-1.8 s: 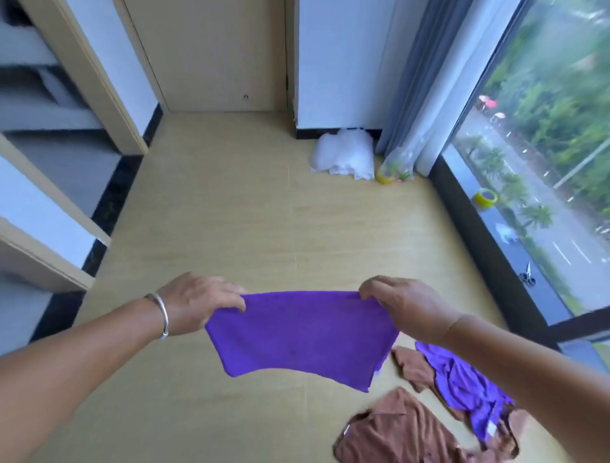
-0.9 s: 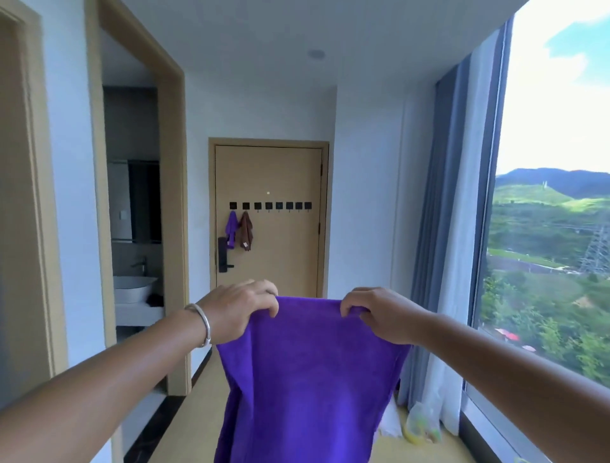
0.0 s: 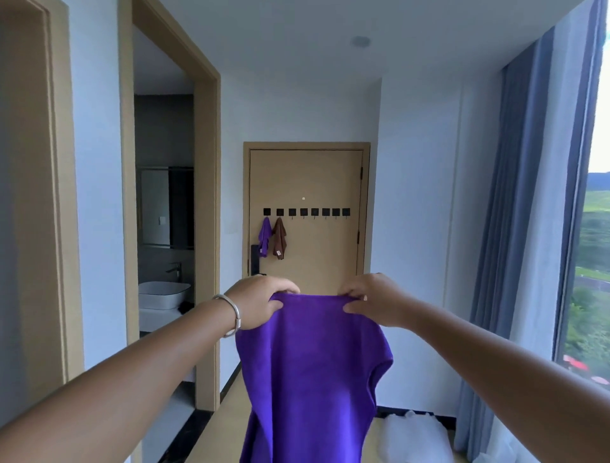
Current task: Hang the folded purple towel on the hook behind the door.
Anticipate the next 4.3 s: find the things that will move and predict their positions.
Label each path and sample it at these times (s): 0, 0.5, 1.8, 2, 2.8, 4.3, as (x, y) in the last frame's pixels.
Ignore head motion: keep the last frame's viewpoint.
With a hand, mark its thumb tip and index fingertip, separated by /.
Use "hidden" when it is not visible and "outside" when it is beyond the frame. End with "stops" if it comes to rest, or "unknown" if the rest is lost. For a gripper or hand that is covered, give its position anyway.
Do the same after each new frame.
purple towel: (313, 380) (325, 316) (288, 266) (293, 262) (299, 249) (289, 231)
left hand: (280, 301)/(301, 292) (302, 272)/(302, 275) (285, 245)/(279, 250) (289, 244)/(283, 248) (295, 232)/(292, 237) (286, 213)/(284, 215)
right hand: (346, 305)/(332, 298) (345, 272)/(339, 274) (301, 245)/(302, 249) (304, 244)/(306, 247) (307, 232)/(308, 235) (295, 212)/(296, 212)

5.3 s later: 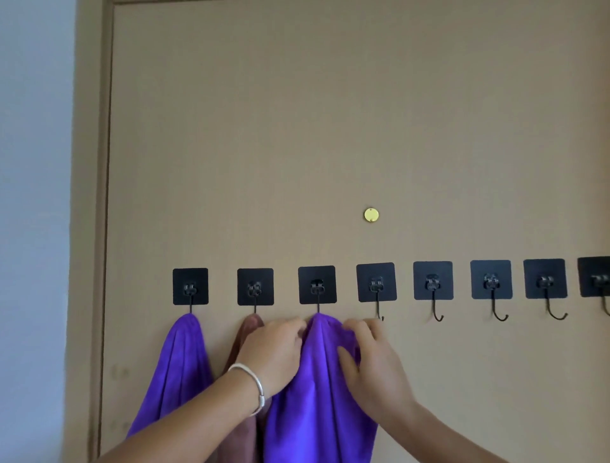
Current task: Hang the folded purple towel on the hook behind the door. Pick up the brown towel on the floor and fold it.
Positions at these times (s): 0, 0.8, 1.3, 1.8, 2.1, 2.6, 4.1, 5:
purple towel: (319, 401) (336, 414) (319, 375) (319, 375) hidden hidden hidden hidden
left hand: (298, 334)/(303, 335) (339, 344)/(336, 311) (438, 364)/(447, 330) outside unknown
right hand: (342, 346)/(339, 326) (337, 376)/(335, 341) (467, 406)/(479, 376) outside unknown

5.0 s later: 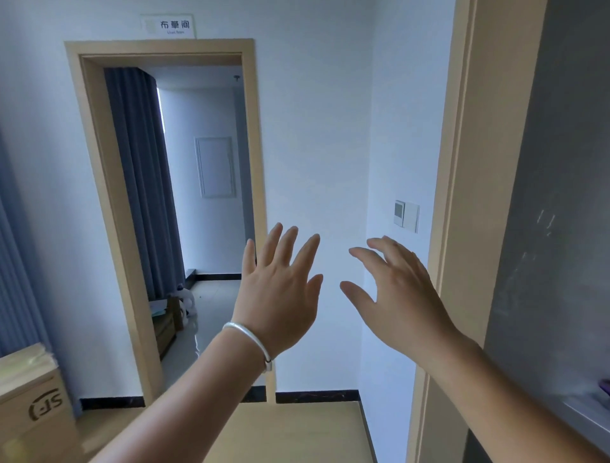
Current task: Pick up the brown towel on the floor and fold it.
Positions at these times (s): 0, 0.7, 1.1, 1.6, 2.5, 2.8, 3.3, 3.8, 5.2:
left hand: (320, 270)/(314, 229) (274, 233)/(268, 211) (223, 224)/(216, 208) (152, 252)/(139, 239) (47, 381)/(17, 389) (41, 443)/(13, 459) outside outside outside
right hand: (344, 281)/(351, 249) (295, 235)/(299, 219) (243, 226)/(245, 214) (175, 248)/(173, 239) (80, 349)/(64, 349) (65, 401)/(46, 410) outside outside outside

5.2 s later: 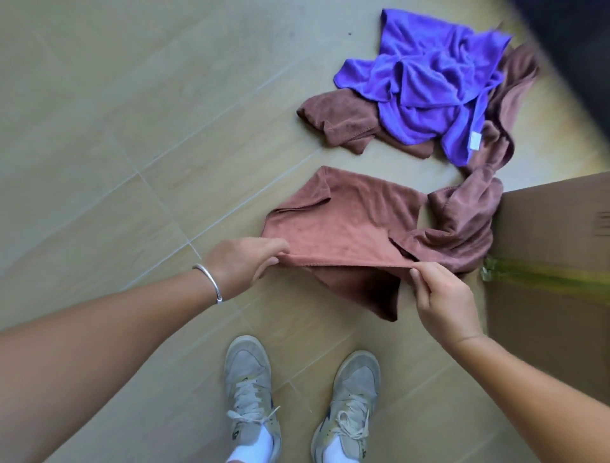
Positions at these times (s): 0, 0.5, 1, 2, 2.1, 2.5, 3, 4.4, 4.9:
brown towel: (345, 239) (325, 241) (118, 127) hidden outside (186, 266) (235, 252) (230, 185) (221, 176)
left hand: (273, 259)/(285, 254) (196, 248)/(227, 246) outside unknown
right hand: (415, 271)/(412, 277) (405, 140)/(404, 161) outside unknown

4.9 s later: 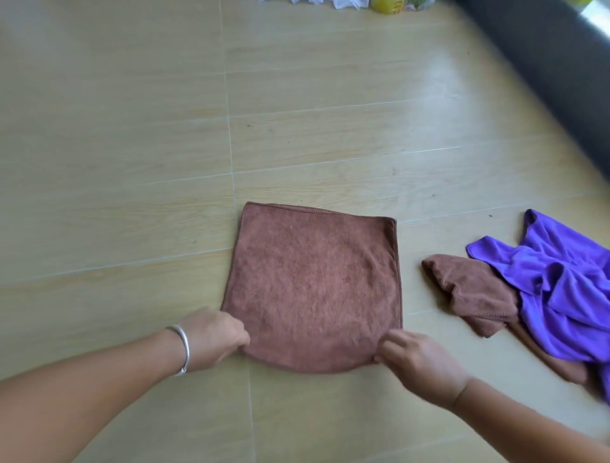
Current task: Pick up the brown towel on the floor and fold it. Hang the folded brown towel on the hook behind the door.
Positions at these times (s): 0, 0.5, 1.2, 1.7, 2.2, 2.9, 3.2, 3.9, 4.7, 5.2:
brown towel: (315, 286) (293, 263) hidden hidden hidden hidden hidden hidden hidden hidden

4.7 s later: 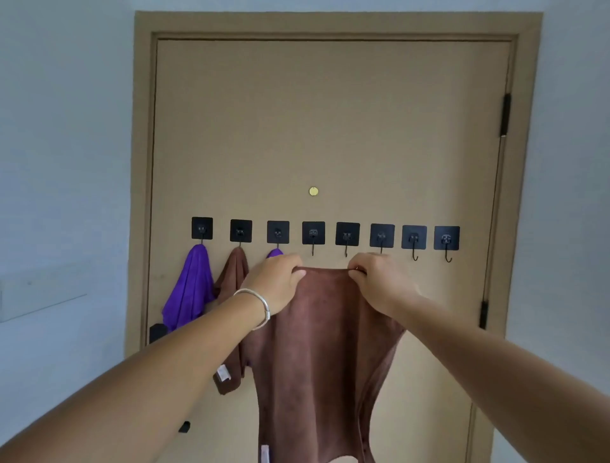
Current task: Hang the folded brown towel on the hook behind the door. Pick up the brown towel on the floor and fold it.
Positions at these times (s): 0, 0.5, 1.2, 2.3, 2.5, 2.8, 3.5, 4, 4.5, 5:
brown towel: (319, 365) (299, 302) (298, 306) (303, 316) (305, 314) (300, 320) hidden hidden hidden hidden
left hand: (302, 268)/(297, 276) (288, 246)/(304, 248) (303, 258)/(304, 260) (314, 264)/(315, 245) (322, 254)/(320, 254) (336, 276)/(340, 275) unknown
right hand: (354, 267)/(349, 272) (328, 240)/(325, 240) (324, 265)/(323, 263) (314, 296)/(315, 272) (319, 304)/(321, 281) (343, 314)/(351, 291) unknown

